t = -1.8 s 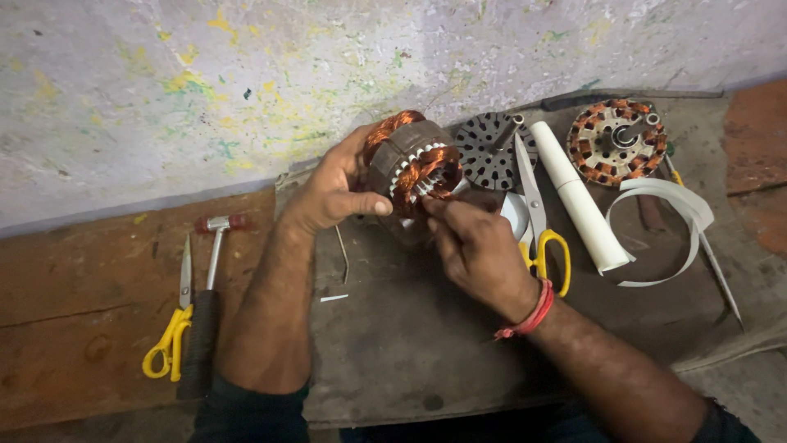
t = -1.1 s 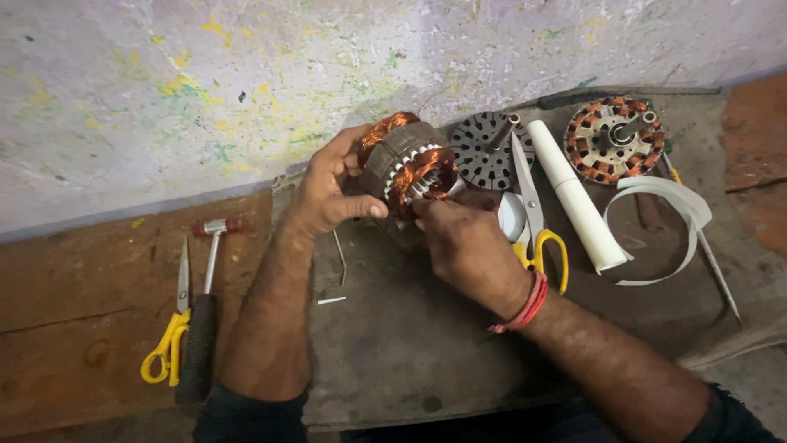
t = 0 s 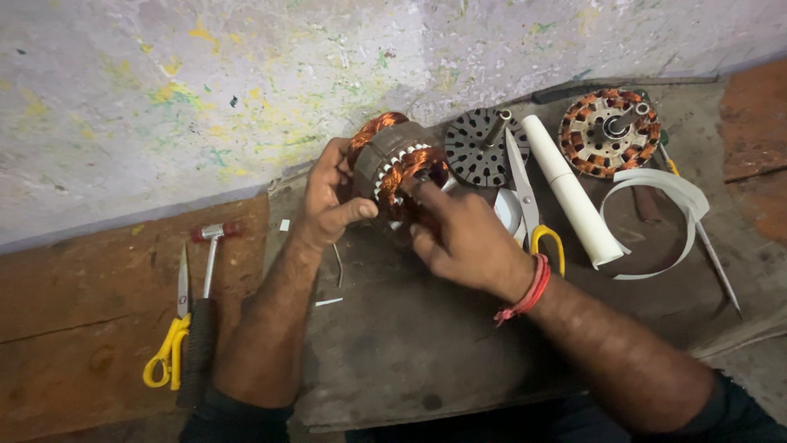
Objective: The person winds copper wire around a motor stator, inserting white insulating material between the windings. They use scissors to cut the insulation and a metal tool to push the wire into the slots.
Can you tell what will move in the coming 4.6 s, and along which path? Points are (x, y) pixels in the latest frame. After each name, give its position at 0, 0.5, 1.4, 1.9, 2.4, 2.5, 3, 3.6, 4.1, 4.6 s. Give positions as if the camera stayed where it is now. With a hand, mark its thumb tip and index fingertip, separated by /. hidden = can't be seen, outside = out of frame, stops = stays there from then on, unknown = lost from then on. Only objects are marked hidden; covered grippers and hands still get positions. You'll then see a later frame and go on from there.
left hand: (372, 209)/(368, 151) (374, 213)/(365, 135) (372, 207)/(372, 153) (370, 208)/(372, 151) (374, 208)/(375, 147) (371, 208)/(369, 143) (373, 208)/(385, 145) stops
right hand: (419, 234)/(409, 195) (417, 244)/(406, 194) (426, 225)/(413, 200) (441, 246)/(425, 208) (409, 215)/(398, 190) (410, 211)/(401, 193) (429, 226)/(414, 203) (432, 235)/(418, 201) (425, 236)/(407, 191) (431, 212)/(409, 194)

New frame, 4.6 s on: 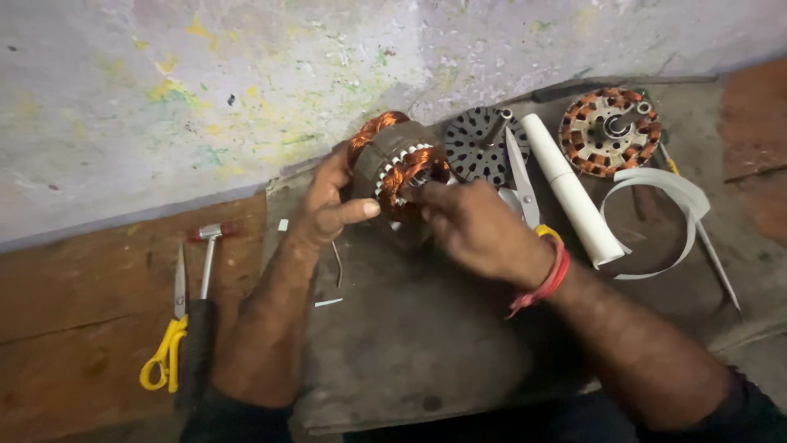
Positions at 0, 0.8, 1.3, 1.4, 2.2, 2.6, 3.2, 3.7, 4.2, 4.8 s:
left hand: (372, 210)/(384, 141) (375, 212)/(387, 146) (372, 214)/(391, 153) (372, 215)/(392, 156) (372, 214)/(392, 156) (374, 206)/(380, 138) (373, 211)/(372, 144) (376, 211)/(370, 147) (371, 207)/(369, 152) (371, 207)/(366, 141)
right hand: (433, 212)/(411, 194) (435, 233)/(414, 200) (432, 230)/(414, 205) (429, 232)/(409, 206) (434, 251)/(415, 203) (432, 238)/(414, 198) (427, 229)/(413, 205) (424, 226)/(417, 204) (411, 227)/(413, 203) (419, 222)/(404, 193)

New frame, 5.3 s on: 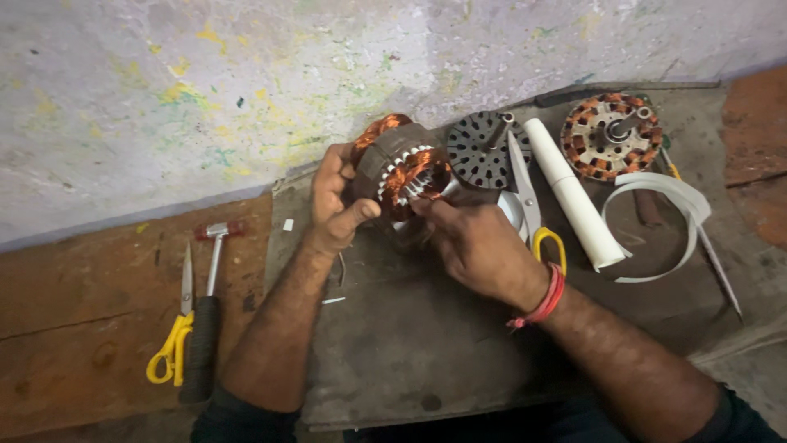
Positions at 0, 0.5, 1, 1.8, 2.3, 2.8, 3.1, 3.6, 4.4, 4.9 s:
yellow-handled scissors: (531, 214) (531, 214) (531, 214) (531, 214) (531, 214) (531, 214) (531, 214) (543, 227) (519, 211) (512, 201)
white insulation sheet: (512, 210) (512, 210) (512, 210) (504, 224) (506, 219) (498, 248) (505, 278) (475, 200) (519, 79) (514, 82)
copper-wound motor stator: (400, 166) (395, 165) (375, 181) stops
left hand: (374, 210)/(366, 148) (370, 206)/(362, 146) (259, 168)/(289, 122) (267, 151)/(289, 133) (272, 147)/(287, 138) (463, 267)/(460, 221) (475, 265)/(466, 254) (447, 203)/(460, 169) (473, 81)/(467, 70) (474, 92)/(468, 77)
right hand: (433, 230)/(415, 201) (433, 240)/(414, 205) (523, 208)/(548, 194) (489, 239)/(497, 190) (506, 233)/(498, 202) (531, 271)/(498, 206) (526, 269)/(508, 201) (533, 267)/(554, 239) (534, 275)/(521, 203) (526, 270)/(516, 197)

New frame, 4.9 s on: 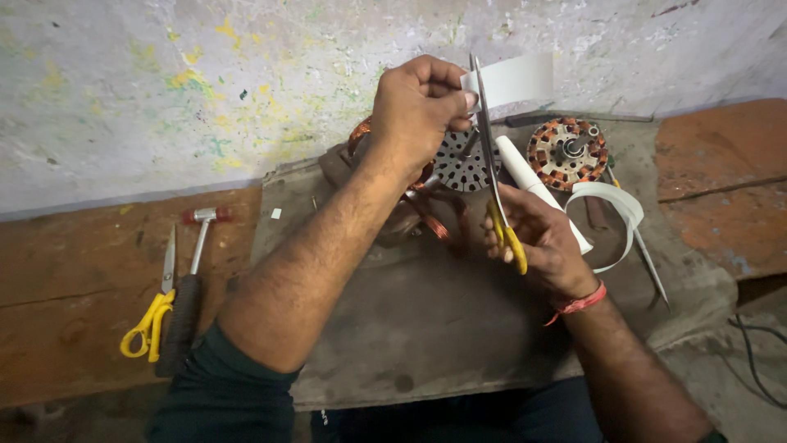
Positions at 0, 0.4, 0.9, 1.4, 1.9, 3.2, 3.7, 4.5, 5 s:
yellow-handled scissors: (494, 191) (497, 195) (500, 200) (525, 198) (513, 209) (506, 203) stops
white insulation sheet: (508, 81) (512, 89) (519, 95) (499, 219) stops
small white insulation piece: hidden hidden hidden (463, 101) (460, 237) (431, 245) (417, 258) (402, 177) (398, 183)
copper-wound motor stator: (363, 141) (363, 141) (363, 141) (363, 141) (363, 141) (363, 141) (363, 141) (389, 149) (388, 149)
left hand: (468, 96)/(464, 84) (469, 100)/(468, 89) (477, 109)/(472, 98) (462, 109)/(468, 92) (448, 230)/(456, 223) (423, 258)/(424, 247) (410, 260)/(408, 255) (350, 181)/(341, 114) (361, 182)/(363, 136)
right hand: (505, 247)/(496, 190) (511, 255)/(501, 195) (508, 263)/(503, 203) (513, 247)/(519, 206) (506, 237)/(520, 238) (443, 266)/(433, 244) (433, 267)/(431, 256) (421, 208)/(404, 180) (425, 219)/(404, 190)

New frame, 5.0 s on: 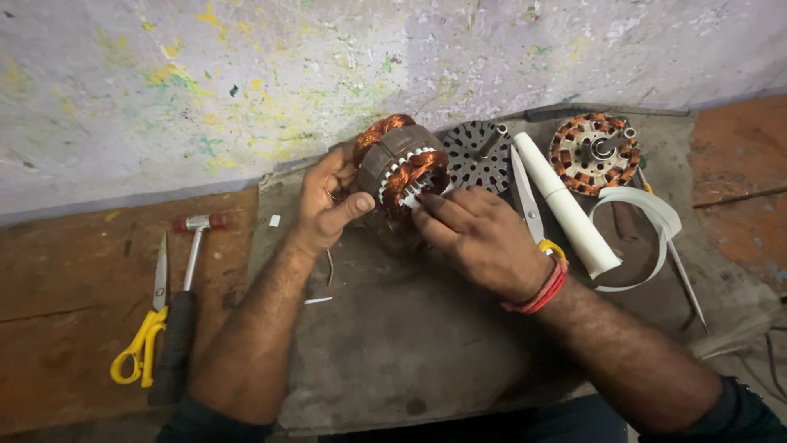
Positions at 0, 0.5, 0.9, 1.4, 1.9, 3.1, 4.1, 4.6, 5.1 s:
left hand: (370, 199)/(372, 144) (369, 202)/(373, 151) (368, 203)/(372, 152) (368, 199)/(371, 152) (367, 200)/(371, 153) (366, 204)/(369, 154) (372, 199)/(375, 153) (375, 200)/(379, 148) (372, 193)/(350, 138)
right hand: (442, 241)/(418, 209) (441, 242)/(417, 215) (438, 236)/(412, 207) (447, 235)/(418, 206) (441, 236)/(423, 215) (432, 243)/(414, 210) (424, 220)/(413, 201) (425, 215)/(415, 202) (418, 227)/(412, 208)

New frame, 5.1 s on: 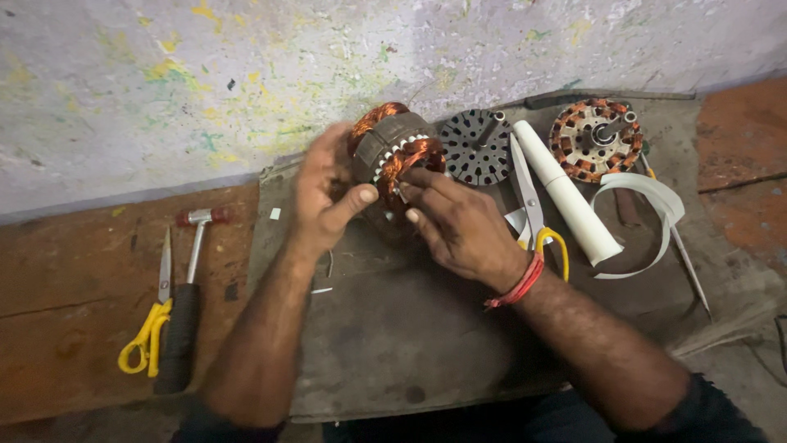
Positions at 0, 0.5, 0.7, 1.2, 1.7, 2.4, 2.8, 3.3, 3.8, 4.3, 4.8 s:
copper-wound motor stator: (395, 153) (401, 152) (402, 152) (409, 148) (406, 145) (410, 147) (399, 152) stops
left hand: (366, 181)/(344, 126) (311, 254)/(282, 233) (304, 269)/(278, 250) (286, 278)/(266, 263) (280, 245)/(267, 236) (309, 140)/(312, 141) (347, 138)/(356, 155) (356, 171)/(389, 140) (373, 158)/(390, 137) (360, 156)/(385, 134) (346, 154)/(389, 126)
right hand: (412, 213)/(406, 195) (427, 220)/(416, 187) (427, 220)/(417, 186) (433, 217)/(424, 183) (433, 220)/(423, 183) (435, 221)/(424, 185) (437, 224)/(435, 195) (428, 239)/(449, 234) (430, 216)/(421, 241) (432, 218)/(413, 235) (438, 224)/(444, 222)

